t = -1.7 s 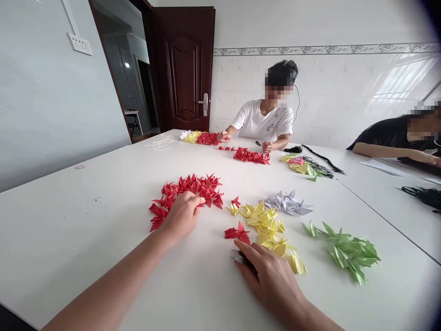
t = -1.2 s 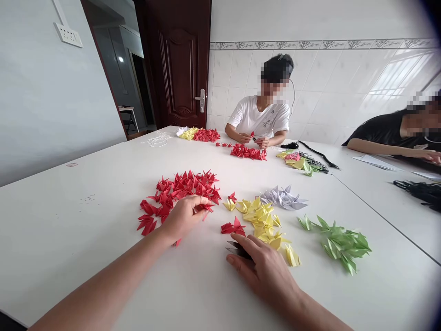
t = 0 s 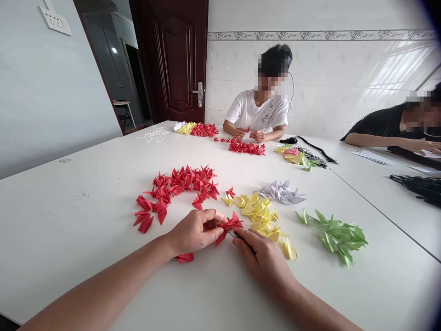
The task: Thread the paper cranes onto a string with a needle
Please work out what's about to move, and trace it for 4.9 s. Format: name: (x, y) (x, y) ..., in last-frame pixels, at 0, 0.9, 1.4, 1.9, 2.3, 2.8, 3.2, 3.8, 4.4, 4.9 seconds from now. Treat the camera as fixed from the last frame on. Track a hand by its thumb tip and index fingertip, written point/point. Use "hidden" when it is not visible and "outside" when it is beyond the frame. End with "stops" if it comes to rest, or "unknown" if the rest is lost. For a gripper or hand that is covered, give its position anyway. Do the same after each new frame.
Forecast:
black thread snips: (243, 241) (235, 255) (231, 264) (234, 264) (243, 251) (243, 248) (240, 250) stops
red paper crane: (185, 257) (185, 257) (185, 257) (214, 283) (216, 282) (220, 242) stops
left hand: (221, 231)/(228, 226) (221, 224)/(226, 217) (179, 239)/(196, 226) (199, 256)/(208, 261) (212, 295)/(227, 280) (222, 253)/(226, 240) (219, 254)/(226, 240) (221, 257)/(226, 241) stops
right hand: (238, 238)/(229, 233) (228, 257)/(221, 249) (230, 268)/(213, 247) (234, 267)/(218, 250) (233, 252)/(225, 241) (231, 245)/(226, 241) (230, 247)/(225, 251) (230, 248)/(229, 257) stops

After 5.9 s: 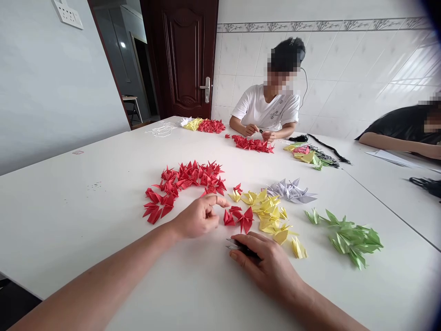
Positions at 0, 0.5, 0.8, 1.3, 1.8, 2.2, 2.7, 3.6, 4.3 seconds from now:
red paper crane: (205, 198) (205, 198) (217, 209) (228, 234) (231, 236) (231, 236) (231, 237) (222, 225) (223, 226)
left hand: (219, 219)/(228, 207) (202, 195)/(207, 194) (216, 204)/(217, 204) (228, 224)/(231, 221) (230, 228)/(233, 223) (230, 229)/(233, 225) (229, 230)/(234, 224) (225, 216)/(226, 211) (202, 195)/(213, 190)
right hand: (235, 250)/(231, 245) (235, 253)/(230, 247) (235, 250)/(231, 244) (239, 241)/(239, 251) (239, 239)/(238, 249) (240, 239)/(236, 246) (240, 241)/(238, 252) (237, 247)/(234, 247) (237, 248)/(235, 248)

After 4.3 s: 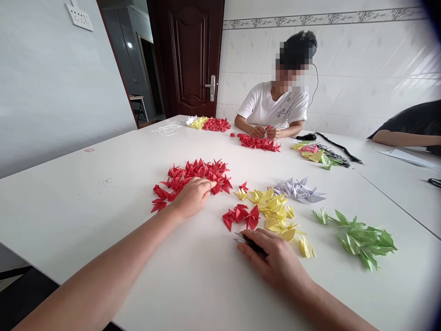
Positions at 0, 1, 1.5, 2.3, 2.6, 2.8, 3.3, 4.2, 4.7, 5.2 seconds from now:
black thread snips: (251, 245) (261, 236) (262, 235) (261, 235) (262, 235) (262, 235) (264, 234) (244, 254) stops
red paper crane: (214, 187) (235, 215) (242, 221) (241, 220) (242, 220) (242, 220) (243, 218) (222, 205) stops
left hand: (208, 192)/(219, 187) (224, 219)/(230, 222) (231, 223)/(236, 231) (228, 221)/(234, 229) (228, 222)/(234, 230) (228, 222)/(235, 230) (229, 221)/(234, 228) (204, 187)/(209, 185) (177, 185)/(186, 188) (213, 197)/(216, 193)
right hand: (243, 244)/(240, 244) (250, 231)/(243, 228) (250, 229)/(247, 238) (248, 231)/(242, 231) (249, 231)/(244, 237) (249, 230)/(245, 240) (252, 229)/(247, 236) (238, 257)/(230, 249) (238, 258)/(231, 248) (239, 253)/(232, 245)

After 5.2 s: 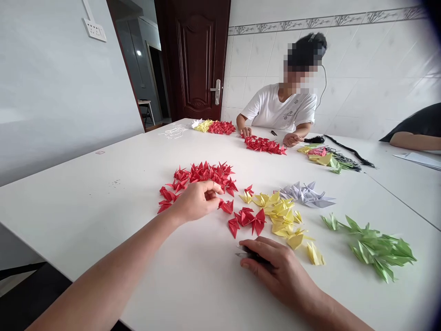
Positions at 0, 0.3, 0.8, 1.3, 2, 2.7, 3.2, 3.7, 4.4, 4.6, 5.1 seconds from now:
black thread snips: (254, 257) (265, 246) (257, 250) (258, 251) (258, 250) (257, 248) (267, 244) (266, 245) (263, 245) stops
red paper crane: (234, 226) (239, 236) (240, 240) (240, 241) (240, 241) (240, 243) (242, 237) (247, 233) stops
left hand: (219, 200)/(222, 196) (229, 224)/(238, 221) (233, 230)/(240, 226) (234, 234)/(242, 229) (234, 234)/(242, 231) (231, 235)/(242, 232) (235, 226)/(239, 224) (192, 177)/(195, 178) (197, 187)/(201, 186) (196, 183)/(200, 187) (200, 178)/(205, 170)
right hand: (245, 257)/(238, 248) (253, 243)/(247, 239) (248, 248)/(243, 250) (249, 247)/(244, 250) (249, 246)/(245, 252) (251, 245)/(246, 250) (252, 240)/(249, 233) (251, 240)/(247, 235) stops

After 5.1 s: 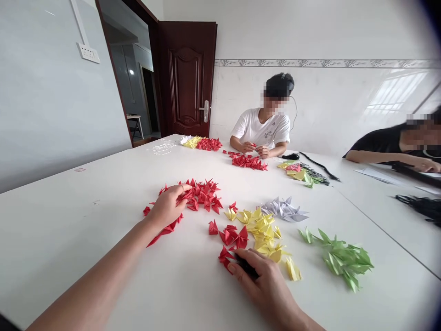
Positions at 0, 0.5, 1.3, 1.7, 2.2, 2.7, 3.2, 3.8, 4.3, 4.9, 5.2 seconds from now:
black thread snips: (244, 266) (230, 276) (251, 263) (249, 260) (246, 263) (233, 278) (232, 280) (232, 280) (232, 281) (248, 265) (249, 262)
red paper crane: (183, 196) (207, 212) (221, 235) (225, 240) (215, 226) (215, 226) (217, 245) stops
left hand: (186, 199)/(191, 190) (209, 216)/(212, 206) (224, 243)/(233, 224) (227, 249)/(236, 234) (217, 231)/(223, 224) (216, 230)/(220, 222) (214, 233)/(218, 235) (191, 204)/(198, 200) (202, 205)/(203, 205) (220, 232)/(223, 227) (222, 237)/(226, 233)
right hand: (233, 263)/(229, 256) (223, 285)/(217, 274) (241, 257)/(232, 249) (239, 256)/(232, 250) (235, 263)/(229, 254) (227, 285)/(218, 271) (226, 286)/(218, 272) (226, 288)/(217, 275) (226, 288)/(219, 274) (237, 262)/(230, 253) (238, 257)/(232, 251)

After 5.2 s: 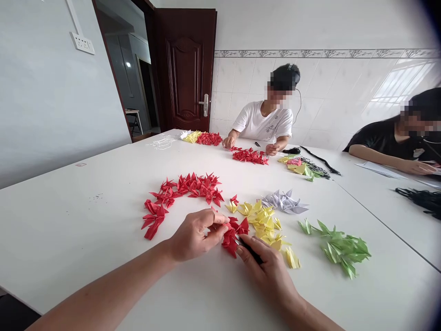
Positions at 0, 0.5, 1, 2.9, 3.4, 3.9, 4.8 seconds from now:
black thread snips: (250, 251) (247, 253) (246, 254) hidden hidden hidden (234, 270)
red paper crane: (226, 229) (225, 230) (224, 230) (201, 225) (201, 225) (201, 225) hidden
left hand: (223, 227)/(227, 223) (223, 227)/(227, 223) (222, 229)/(227, 225) (200, 200)/(201, 204) (202, 198)/(206, 190) (203, 198)/(206, 199) (220, 226)/(227, 232)

